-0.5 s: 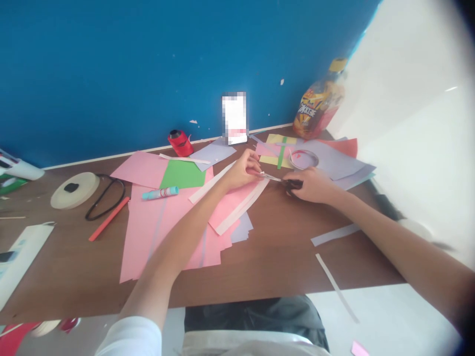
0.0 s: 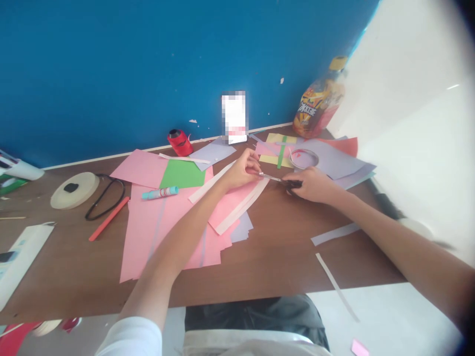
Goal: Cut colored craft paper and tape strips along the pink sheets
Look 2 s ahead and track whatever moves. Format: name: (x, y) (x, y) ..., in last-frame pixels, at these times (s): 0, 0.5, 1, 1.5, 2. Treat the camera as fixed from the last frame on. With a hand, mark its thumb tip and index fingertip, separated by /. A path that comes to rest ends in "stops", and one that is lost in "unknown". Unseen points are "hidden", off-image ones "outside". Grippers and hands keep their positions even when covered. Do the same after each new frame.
left hand: (265, 179)/(257, 161) (265, 180)/(260, 164) (268, 176)/(268, 166) (270, 161)/(266, 170) (268, 160)/(265, 165)

